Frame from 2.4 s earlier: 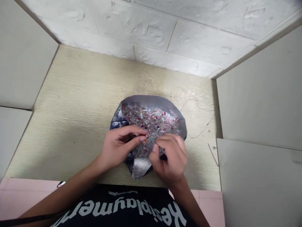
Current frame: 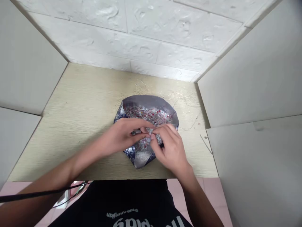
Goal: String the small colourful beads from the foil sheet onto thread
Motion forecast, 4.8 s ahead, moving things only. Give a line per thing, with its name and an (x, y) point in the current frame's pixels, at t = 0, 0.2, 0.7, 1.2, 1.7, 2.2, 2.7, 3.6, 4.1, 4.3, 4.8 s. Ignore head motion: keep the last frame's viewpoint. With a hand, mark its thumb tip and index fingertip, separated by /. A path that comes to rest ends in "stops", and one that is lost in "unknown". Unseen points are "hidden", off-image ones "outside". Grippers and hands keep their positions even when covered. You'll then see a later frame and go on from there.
thin beading thread with needle: (151, 131) (153, 128) (151, 109) (148, 105) (156, 111) (155, 117) (158, 118) (159, 118) (158, 116) (155, 115) (154, 120)
left hand: (149, 135)/(156, 130) (151, 130)/(160, 125) (121, 69)/(127, 79) (113, 48)/(135, 64) (151, 114)/(151, 116) (157, 143)/(164, 140) (148, 125)/(149, 129) (156, 122)/(159, 122) (155, 121)/(158, 122) (147, 124)/(148, 121) (148, 125)/(150, 123)
right hand: (153, 137)/(151, 139) (154, 133)/(153, 133) (161, 127)/(159, 126) (165, 125)/(162, 113) (160, 116)/(159, 120) (157, 120)/(155, 121) (161, 122)/(157, 122) (162, 122)/(159, 120) (162, 122)/(158, 119) (162, 121)/(156, 116) (159, 124)/(155, 123)

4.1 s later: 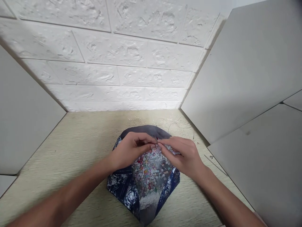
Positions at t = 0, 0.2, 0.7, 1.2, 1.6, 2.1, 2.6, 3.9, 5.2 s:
thin beading thread with needle: (158, 143) (155, 141) (155, 147) (154, 149) (153, 151) (153, 152) (154, 153) (150, 156) (144, 138)
left hand: (156, 148)/(159, 148) (149, 153)/(149, 150) (150, 155)/(152, 152) (151, 155)/(149, 152) (151, 156)/(149, 153) (151, 158)/(149, 153) (151, 157)/(151, 153) (152, 161)/(151, 149) (134, 152)/(131, 149)
right hand: (163, 148)/(158, 145) (163, 147)/(156, 142) (161, 151)/(157, 151) (159, 153)/(155, 154) (158, 154)/(155, 155) (158, 154)/(156, 156) (159, 156)/(156, 157) (156, 161)/(151, 159) (171, 161)/(166, 158)

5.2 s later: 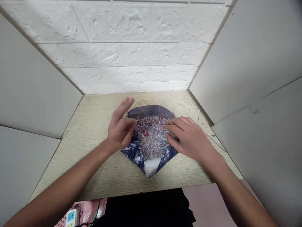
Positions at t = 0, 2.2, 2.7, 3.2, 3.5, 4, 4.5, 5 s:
thin beading thread with needle: (145, 114) (163, 122) (163, 124) (160, 132) (149, 126) (153, 125) (156, 126) (155, 123)
left hand: (137, 125)/(135, 123) (149, 140)/(151, 141) (150, 141)/(152, 141) (149, 136)/(152, 134) (147, 130)/(149, 128) (146, 130)/(149, 128) (154, 142)/(155, 141) (152, 137)/(153, 139)

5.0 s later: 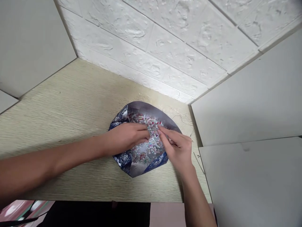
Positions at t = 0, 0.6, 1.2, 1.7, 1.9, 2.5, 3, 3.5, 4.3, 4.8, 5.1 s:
thin beading thread with needle: (157, 127) (154, 132) (152, 132) (152, 133) (152, 133) (151, 134) (149, 132) (148, 125) (149, 131) (153, 133) (150, 131)
left hand: (147, 140)/(146, 142) (146, 133)/(148, 133) (147, 134)/(149, 132) (147, 133)/(149, 133) (148, 133)/(149, 133) (147, 133)/(150, 133) (147, 134)/(149, 133) (145, 121)/(143, 126) (145, 132)/(150, 134) (146, 153)/(149, 149) (144, 141)/(146, 142)
right hand: (161, 135)/(157, 128) (158, 136)/(155, 131) (156, 137)/(155, 135) (155, 137)/(154, 136) (156, 137)/(155, 136) (155, 137)/(153, 137) (153, 140)/(149, 134) (160, 135)/(160, 135) (151, 141)/(147, 128) (156, 137)/(154, 137) (155, 138)/(153, 137)

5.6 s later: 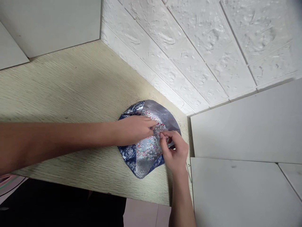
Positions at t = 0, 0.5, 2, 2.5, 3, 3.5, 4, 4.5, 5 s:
thin beading thread with needle: (160, 132) (162, 131) (160, 136) (158, 136) (156, 136) (157, 135) (162, 115) (169, 119) (165, 131)
left hand: (147, 135)/(145, 138) (157, 132)/(158, 135) (156, 134)/(157, 134) (156, 135)/(158, 137) (154, 136)/(161, 135) (156, 134)/(155, 138) (156, 102)/(156, 104) (157, 105)/(158, 106) (159, 128)/(161, 129)
right hand: (162, 137)/(161, 137) (164, 139)/(164, 135) (162, 141)/(162, 140) (160, 141)/(160, 140) (158, 142)/(155, 141) (156, 140)/(156, 137) (162, 137)/(160, 137) (179, 135)/(179, 125) (168, 137)/(162, 132)

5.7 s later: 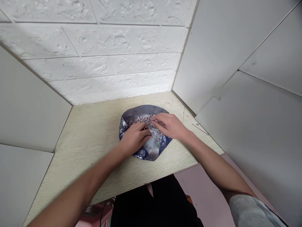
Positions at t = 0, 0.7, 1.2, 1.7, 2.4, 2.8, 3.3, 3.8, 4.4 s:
thin beading thread with needle: (151, 120) (151, 125) (150, 126) (151, 126) (149, 126) (149, 125) (150, 124) (150, 125) (149, 126)
left hand: (151, 136)/(152, 136) (148, 129)/(147, 126) (148, 129)/(148, 128) (149, 129)/(148, 128) (148, 128)/(147, 128) (146, 126)/(146, 128) (148, 127)/(147, 126) stops

